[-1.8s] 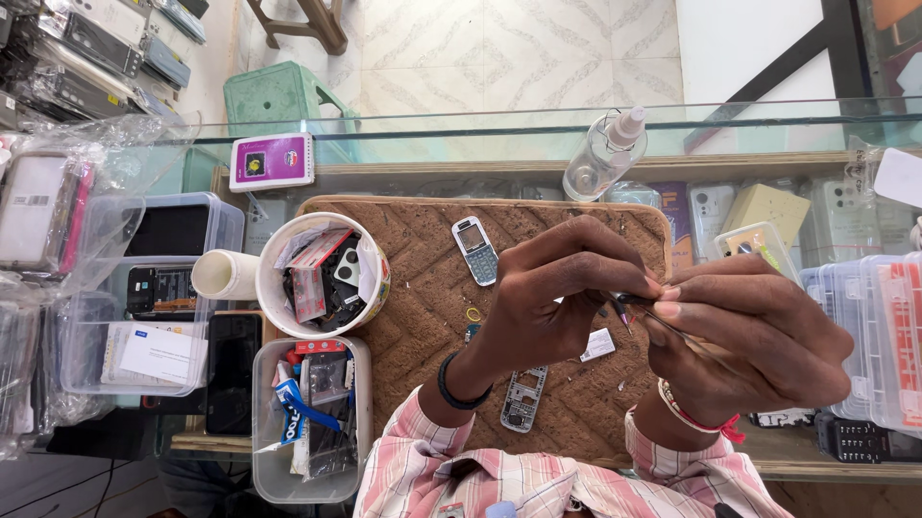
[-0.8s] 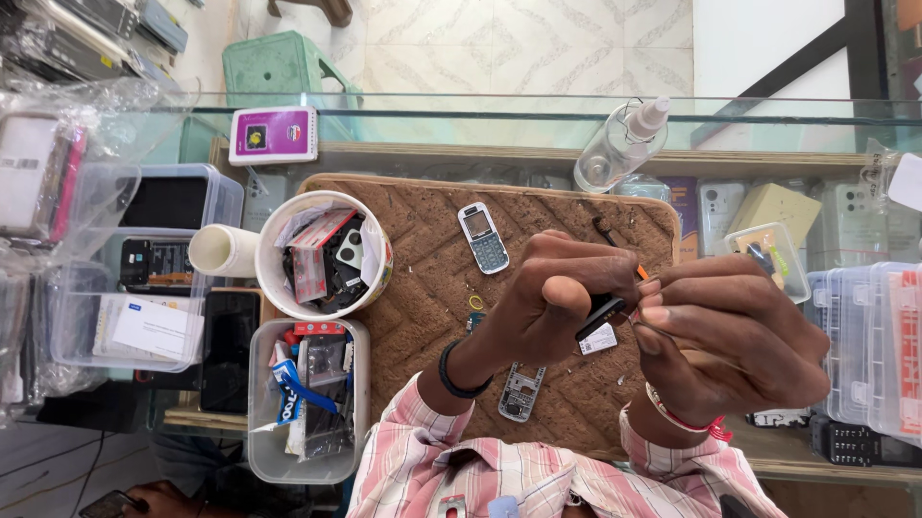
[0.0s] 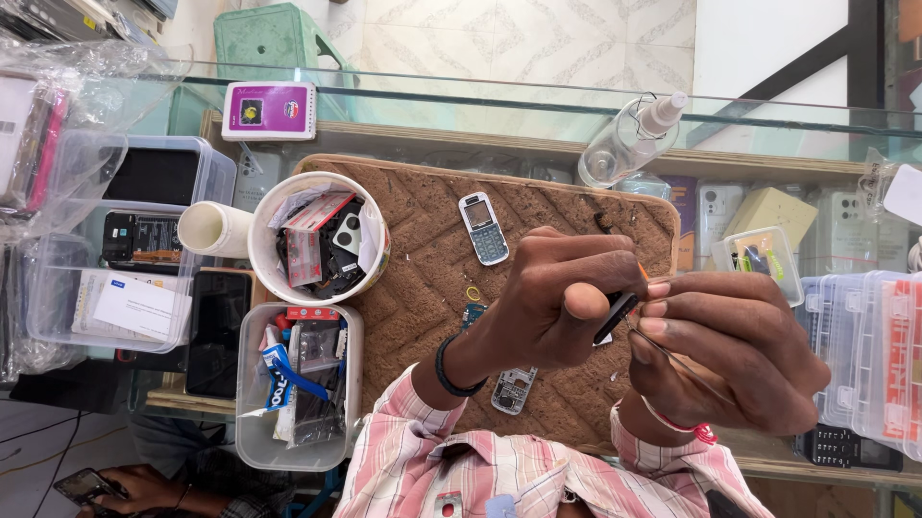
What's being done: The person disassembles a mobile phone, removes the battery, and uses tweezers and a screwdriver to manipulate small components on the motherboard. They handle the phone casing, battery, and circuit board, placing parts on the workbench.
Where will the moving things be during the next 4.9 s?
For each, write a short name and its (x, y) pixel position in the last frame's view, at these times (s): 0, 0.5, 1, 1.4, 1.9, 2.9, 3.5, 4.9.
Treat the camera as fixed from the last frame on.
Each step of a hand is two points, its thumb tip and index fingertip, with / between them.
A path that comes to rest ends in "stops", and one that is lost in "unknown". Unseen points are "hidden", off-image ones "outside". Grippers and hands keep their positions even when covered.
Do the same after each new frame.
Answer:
left hand: (603, 307)/(646, 289) (605, 309)/(637, 294) (603, 314)/(639, 295) (601, 310)/(635, 295) (600, 316)/(629, 296) stops

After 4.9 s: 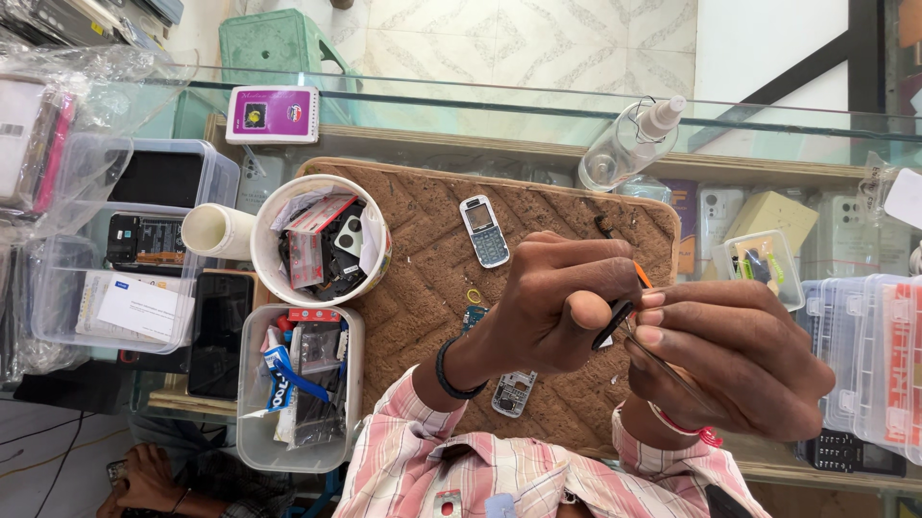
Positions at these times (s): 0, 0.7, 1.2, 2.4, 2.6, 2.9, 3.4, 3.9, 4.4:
black phone battery: (612, 324) (616, 323) (615, 321) (521, 206) (455, 186) (456, 194) (410, 204) (421, 259) (448, 300)
metal tweezers: (671, 368) (681, 372) (675, 368) (734, 265) hidden hidden hidden hidden hidden
orange and black brush: (635, 266) (635, 266) (635, 266) (635, 266) (635, 266) (635, 266) (631, 272) (626, 278) (621, 283)
left hand: (595, 318)/(628, 301) (606, 327)/(641, 297) (602, 327)/(629, 300) (562, 210)/(569, 210) (490, 199)/(509, 199) (495, 203)/(499, 198) (436, 205)/(449, 198) (455, 269)/(456, 254) (488, 304)/(493, 294)
right hand: (624, 339)/(656, 329) (625, 342)/(660, 325) (620, 343)/(654, 325) (701, 242)/(743, 253) (732, 248)/(751, 251) (697, 247)/(689, 241) (509, 258)/(510, 246) (559, 279)/(570, 269) (623, 318)/(623, 310)

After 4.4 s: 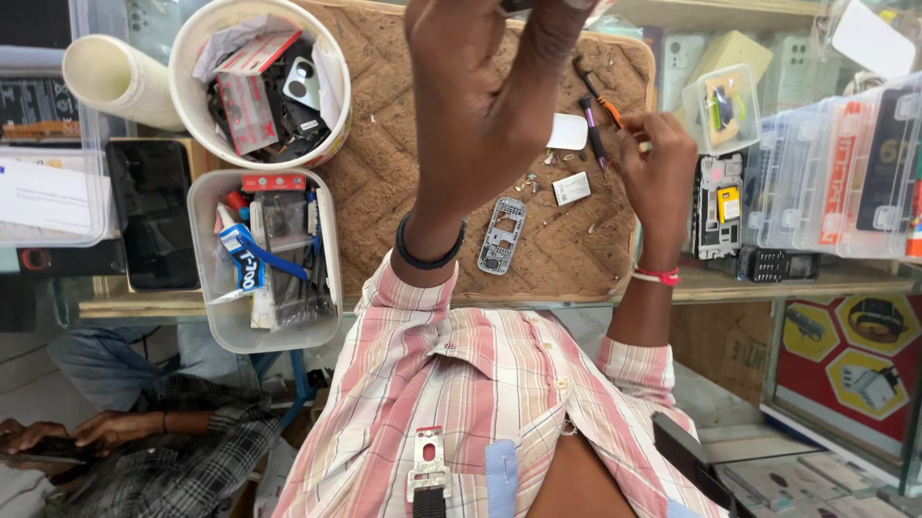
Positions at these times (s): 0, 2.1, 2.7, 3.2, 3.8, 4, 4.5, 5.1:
black phone battery: (519, 4) outside outside outside outside outside outside outside
orange and black brush: (608, 105) hidden outside outside outside outside (648, 11) outside
right hand: (620, 131)/(619, 122) outside outside outside outside outside outside outside

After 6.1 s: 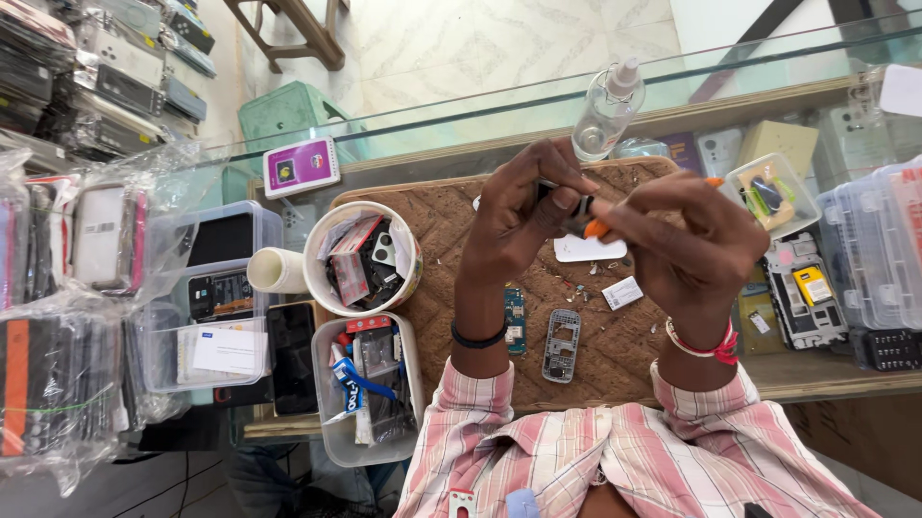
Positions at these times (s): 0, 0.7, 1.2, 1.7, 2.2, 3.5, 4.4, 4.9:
black phone battery: (568, 206) (569, 203) (558, 199) (566, 212) (586, 205) hidden (456, 347) (415, 310)
orange and black brush: (641, 211) (637, 228) (706, 205) (754, 137) (690, 180) (694, 188) (741, 207) (692, 235)
left hand: (580, 193)/(584, 195) (574, 194)/(585, 193) (573, 188)/(580, 189) (573, 186)/(579, 187) (591, 191)/(591, 191) (608, 288)/(615, 271) (417, 301)/(459, 333) (343, 283)/(405, 276)
right hand: (625, 204)/(618, 201) (629, 207)/(621, 201) (624, 209)/(615, 193) (650, 154)/(663, 138) (593, 220)/(611, 187) (751, 158)/(721, 142) (798, 184)/(792, 152) (737, 183)/(722, 184)

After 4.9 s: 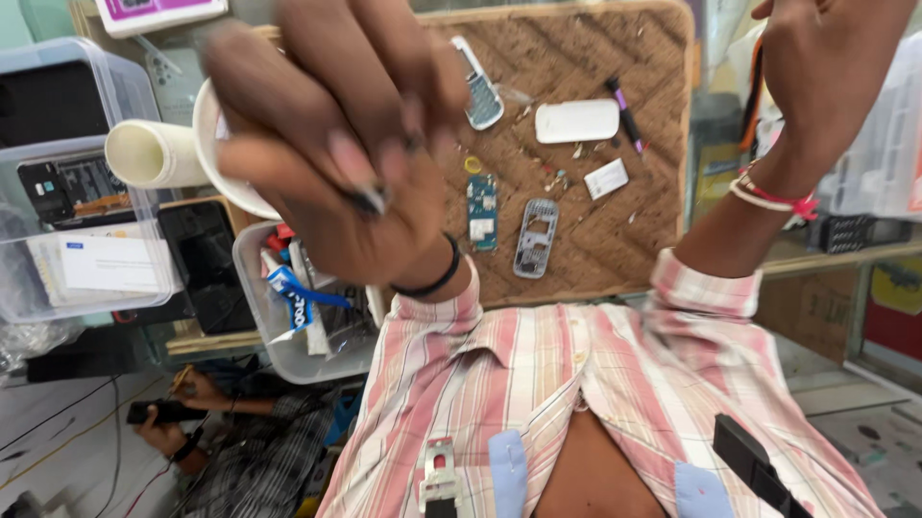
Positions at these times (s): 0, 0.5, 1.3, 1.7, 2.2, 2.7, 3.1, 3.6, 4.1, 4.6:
black phone battery: (367, 197) (354, 71) (427, 133) (440, 144) (452, 162) (444, 163) stops
orange and black brush: (753, 86) (683, 75) (716, 127) (716, 127) (716, 127) (716, 127) (716, 127) (726, 163) (511, 249) (510, 242)
blue-green phone circuit board: (481, 213) (481, 213) (481, 213) (492, 215) (492, 217) (505, 206) (494, 183) (507, 168) (474, 162) (490, 176)
left hand: (231, 177)/(355, 156) (348, 85)/(265, 51) (480, 90)/(478, 92) (431, 134)/(430, 127) (449, 145)/(445, 133) (501, 186)/(500, 155) (484, 140)/(511, 112) (496, 119)/(526, 79) (458, 114)/(489, 64) (479, 111)/(531, 86)
right hand: (800, 8)/(779, 7) (670, 60)/(674, 58) (493, 210)/(505, 169) (492, 217)/(501, 159) (501, 213)/(503, 166) (515, 195)/(526, 179) (649, 100)/(686, 69) (707, 112)/(733, 100) (582, 188)/(569, 158) (596, 178)/(560, 158)

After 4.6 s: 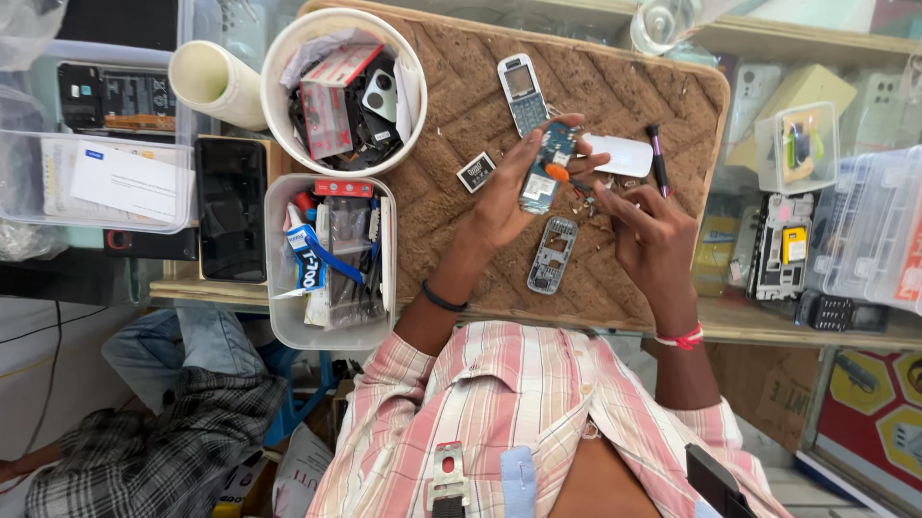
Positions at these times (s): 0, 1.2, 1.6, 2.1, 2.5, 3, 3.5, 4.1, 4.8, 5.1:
orange and black brush: (594, 197) (584, 205) (549, 211) (563, 191) (591, 169) (586, 181) (542, 208) (560, 207) (490, 242) (500, 233)
blue-green phone circuit board: (549, 167) (545, 172) (544, 170) (540, 180) (548, 184) (539, 179) (523, 174) (534, 170) (515, 166) (513, 162)
left hand: (530, 125)/(578, 115) (521, 133)/(581, 129) (514, 130)/(572, 118) (510, 135)/(579, 138) (522, 138)/(576, 139) (511, 135)/(575, 133) (503, 131)/(559, 127) (523, 131)/(565, 126) (498, 131)/(544, 116) (485, 125)/(534, 110)
right hand: (616, 207)/(593, 179) (608, 220)/(590, 190) (591, 220)/(579, 194) (608, 208)/(592, 180) (623, 192)/(612, 169) (617, 201)/(603, 183) (593, 216)/(583, 190) (598, 220)/(578, 190) (561, 236)/(543, 211) (563, 233)/(551, 210)

